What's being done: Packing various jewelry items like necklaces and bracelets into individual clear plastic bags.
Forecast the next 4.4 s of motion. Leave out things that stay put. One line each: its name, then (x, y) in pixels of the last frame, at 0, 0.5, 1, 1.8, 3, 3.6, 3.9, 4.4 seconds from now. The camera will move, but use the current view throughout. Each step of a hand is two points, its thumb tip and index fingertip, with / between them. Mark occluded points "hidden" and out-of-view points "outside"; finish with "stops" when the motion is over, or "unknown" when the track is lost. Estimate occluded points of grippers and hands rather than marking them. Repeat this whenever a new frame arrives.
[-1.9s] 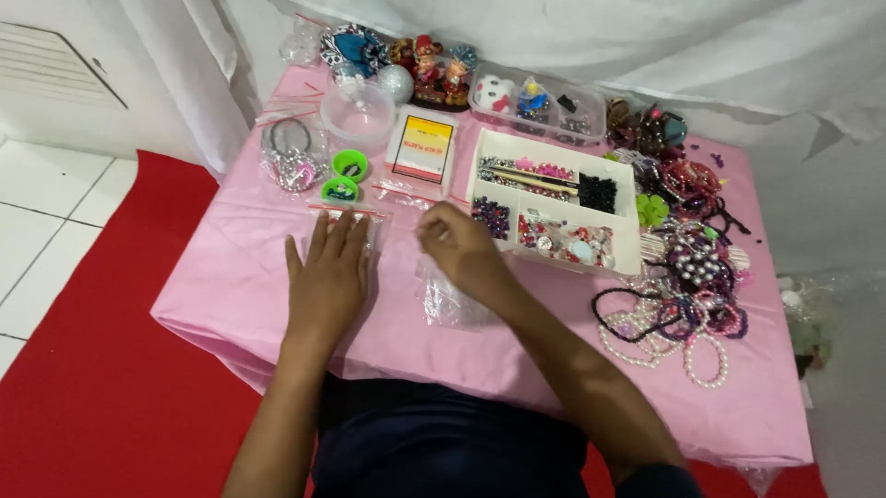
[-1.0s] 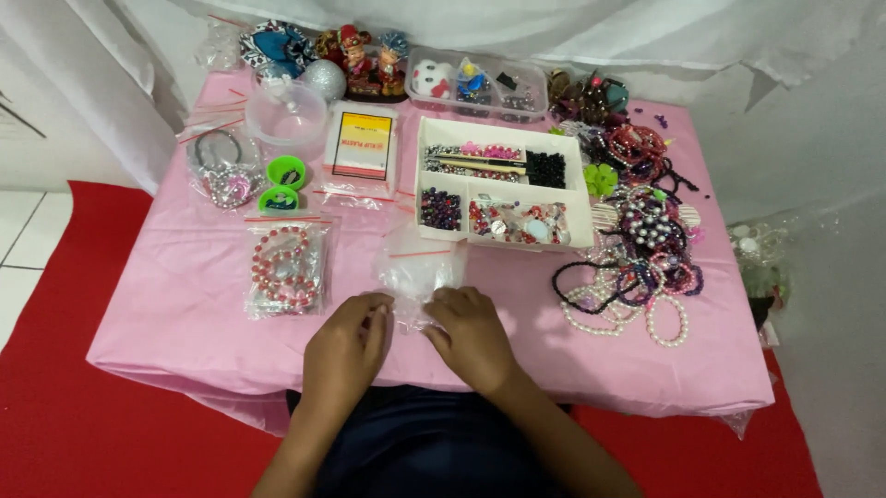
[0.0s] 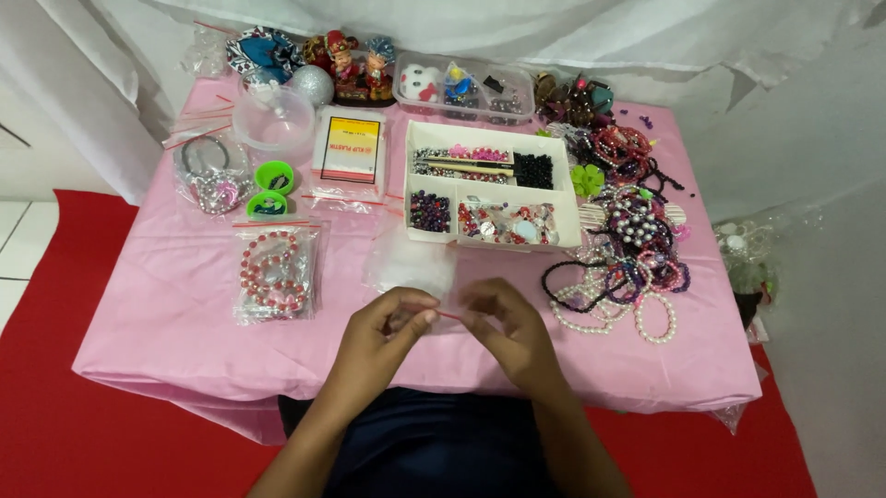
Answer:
clear zip bag with red seal: (432, 304) (415, 308) (428, 320) (435, 330) (443, 330) (458, 325) (453, 316) (446, 281)
left hand: (430, 314)/(436, 301) (422, 321)/(416, 330) (429, 326)/(438, 328) (459, 366)/(454, 297) (463, 384)/(457, 325) (459, 376)/(433, 277) (442, 353)/(434, 288) (436, 321)/(440, 265)
right hand: (463, 316)/(461, 296) (505, 301)/(497, 303) (450, 334)/(450, 327) (454, 338)/(449, 335) (459, 354)/(449, 350) (476, 353)/(470, 356) (555, 308)/(543, 293) (596, 257)/(596, 260)

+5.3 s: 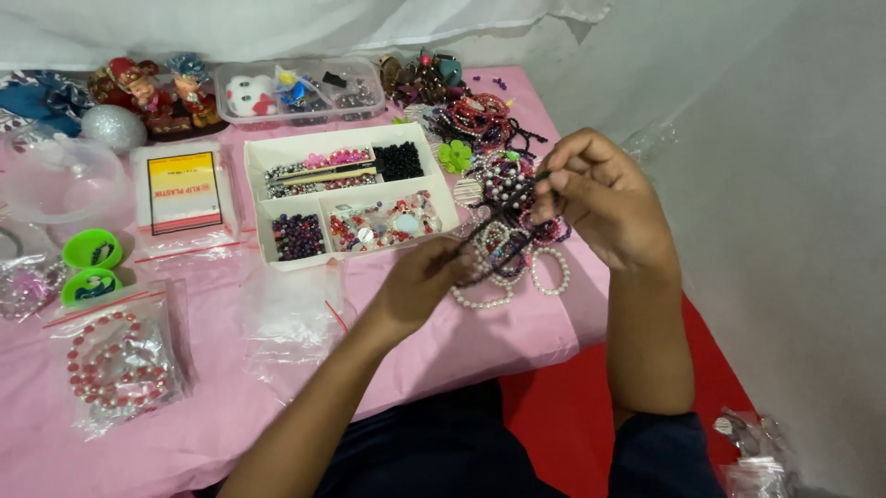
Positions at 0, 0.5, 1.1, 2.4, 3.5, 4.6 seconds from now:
clear zip bag with red seal: (298, 339) (298, 339) (305, 339) (323, 344) (321, 375) (312, 370)
black bead necklace: (501, 232) (416, 295) (441, 290) (368, 308) (360, 329) (357, 338)
left hand: (470, 264)/(470, 260) (376, 284)/(381, 271) (344, 355)/(311, 301) (401, 356)/(331, 272) (355, 323)/(357, 299) (325, 309)/(328, 303)
right hand: (551, 177)/(550, 164) (439, 325)/(426, 320) (438, 289)/(423, 282) (374, 294)/(378, 277) (372, 290)/(354, 269) (373, 296)/(366, 280)

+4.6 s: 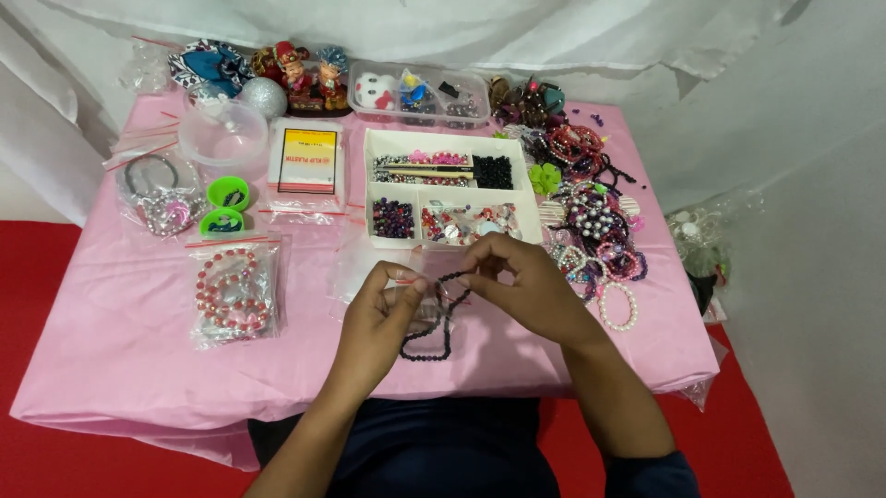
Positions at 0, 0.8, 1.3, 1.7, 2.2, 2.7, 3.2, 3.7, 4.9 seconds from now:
clear zip bag with red seal: (429, 321) (435, 293) (440, 280) (438, 302) (433, 298) (436, 304) (433, 298) (434, 293) (442, 292)
black bead necklace: (436, 317) (446, 310) (440, 298) (435, 321) (429, 316) (428, 326) (427, 318) (425, 312) (437, 306)
left hand: (420, 282)/(420, 279) (456, 319)/(443, 290) (431, 314)/(423, 286) (423, 308)/(429, 299) (411, 303)/(412, 290) (441, 332)/(435, 315) (431, 329)/(425, 296) (420, 334)/(415, 291) (394, 313)/(394, 309)
right hand: (465, 280)/(461, 264) (476, 269)/(459, 263) (498, 268)/(488, 263) (488, 302)/(477, 294) (478, 310)/(483, 298) (480, 307)/(467, 314) (473, 308)/(473, 296) (484, 308)/(482, 295) (496, 295)/(486, 286)

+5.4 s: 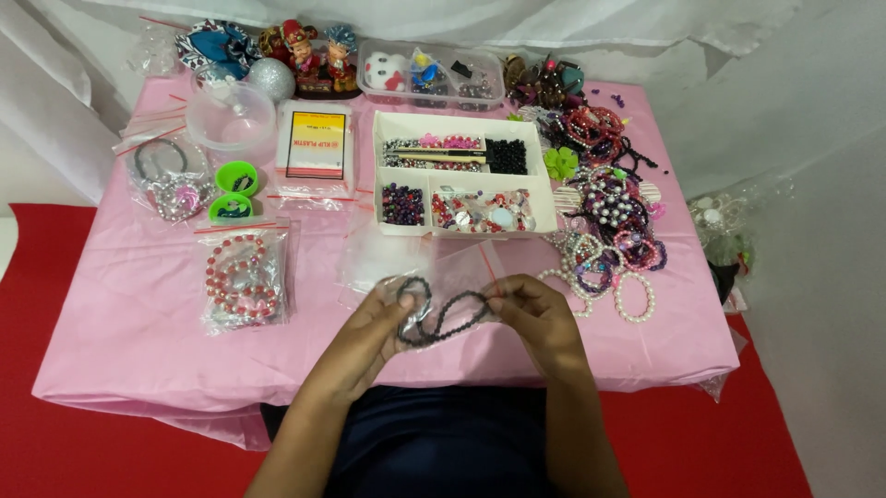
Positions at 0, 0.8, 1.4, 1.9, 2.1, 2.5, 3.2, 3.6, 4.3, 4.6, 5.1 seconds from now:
clear zip bag with red seal: (446, 295) (459, 299) (451, 327) (448, 324) (448, 326) (451, 312) (460, 297) (458, 299) (445, 301) (443, 307) (456, 276)
black bead necklace: (439, 313) (457, 319) (454, 345) (449, 337) (451, 341) (456, 326) (463, 306) (459, 310) (440, 309) (435, 320) (446, 287)
left hand: (413, 296)/(418, 290) (422, 311)/(427, 271) (429, 295)/(431, 284) (429, 286)/(428, 286) (434, 288)/(433, 289) (443, 284)/(441, 284) (433, 283)/(437, 283) (427, 280)/(431, 281) (420, 285)/(422, 285) (412, 279)/(413, 279) (418, 308)/(416, 303)
right hand: (493, 301)/(492, 292) (495, 294)/(488, 283) (462, 307)/(454, 293) (444, 294)/(438, 283) (444, 290)/(440, 285) (447, 287)/(454, 286) (483, 297)/(489, 299) (493, 294)/(497, 302) (479, 288)/(484, 297) (480, 290)/(488, 301) (521, 260)/(519, 263)

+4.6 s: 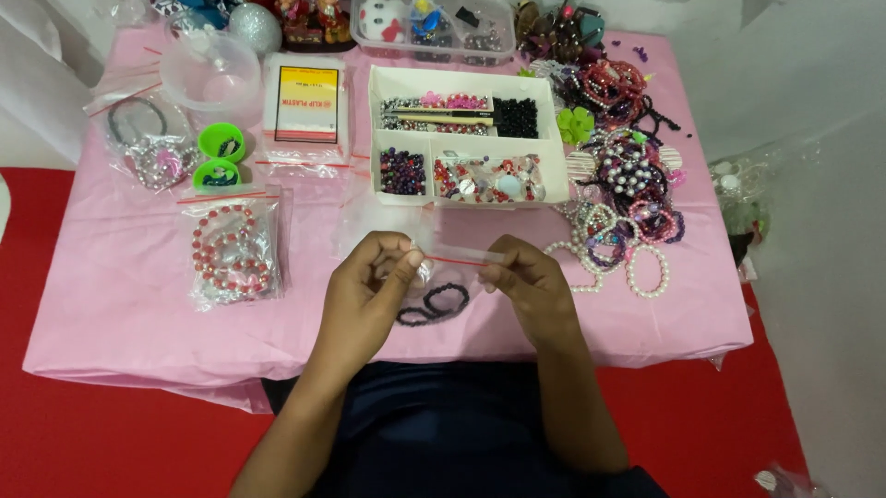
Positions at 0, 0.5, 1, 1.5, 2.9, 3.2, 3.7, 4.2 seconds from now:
clear zip bag with red seal: (443, 286) (458, 251) (436, 250) (441, 238) (225, 251) (216, 243) (221, 249) (221, 249)
black bead necklace: (433, 304) (448, 265) (427, 263) (427, 252) (210, 264) (201, 251) (216, 259) (216, 259)
left hand: (410, 255)/(411, 254) (417, 284)/(415, 278) (391, 269)/(390, 269) (398, 278)/(401, 271) (154, 301)/(127, 300) (243, 267)/(236, 228) (261, 262)/(258, 246) (355, 279)/(363, 271)
right hand: (483, 266)/(492, 278) (528, 233)/(526, 235) (498, 237)/(495, 243) (503, 229)/(507, 227) (248, 196)/(249, 200) (242, 186)/(251, 173) (373, 271)/(378, 251) (401, 254)/(411, 257)

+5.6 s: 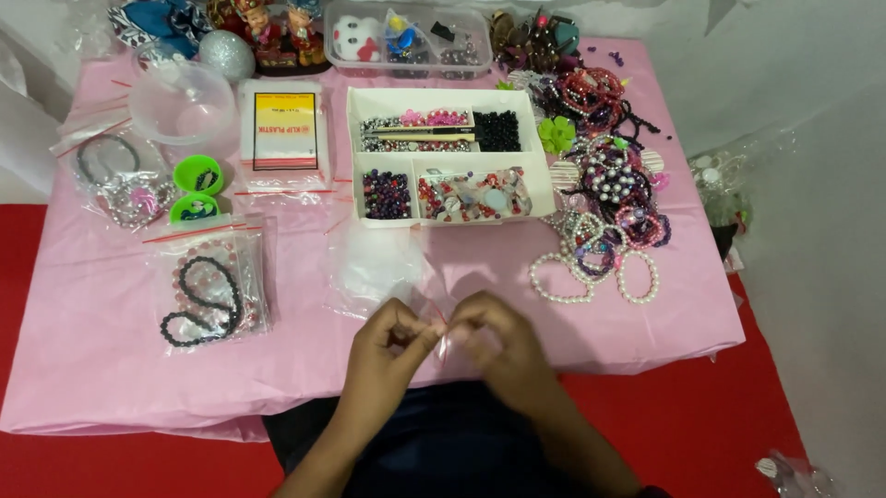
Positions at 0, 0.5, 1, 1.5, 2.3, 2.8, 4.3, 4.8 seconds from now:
clear zip bag with red seal: (422, 325) (427, 325) (428, 322) (420, 309) (430, 311) (436, 325) (431, 330) (387, 302)
left hand: (442, 330)/(420, 339) (436, 334)/(431, 322) (430, 331)/(433, 323) (410, 323)/(408, 321) (366, 300)/(382, 272) (388, 310)/(378, 323) (449, 364)/(444, 296) (438, 356)/(382, 263)
right hand: (455, 328)/(452, 333) (429, 347)/(444, 319) (433, 337)/(420, 337) (460, 332)/(432, 324) (472, 348)/(463, 304) (482, 325)/(461, 303) (458, 317)/(460, 311) (519, 296)/(505, 286)

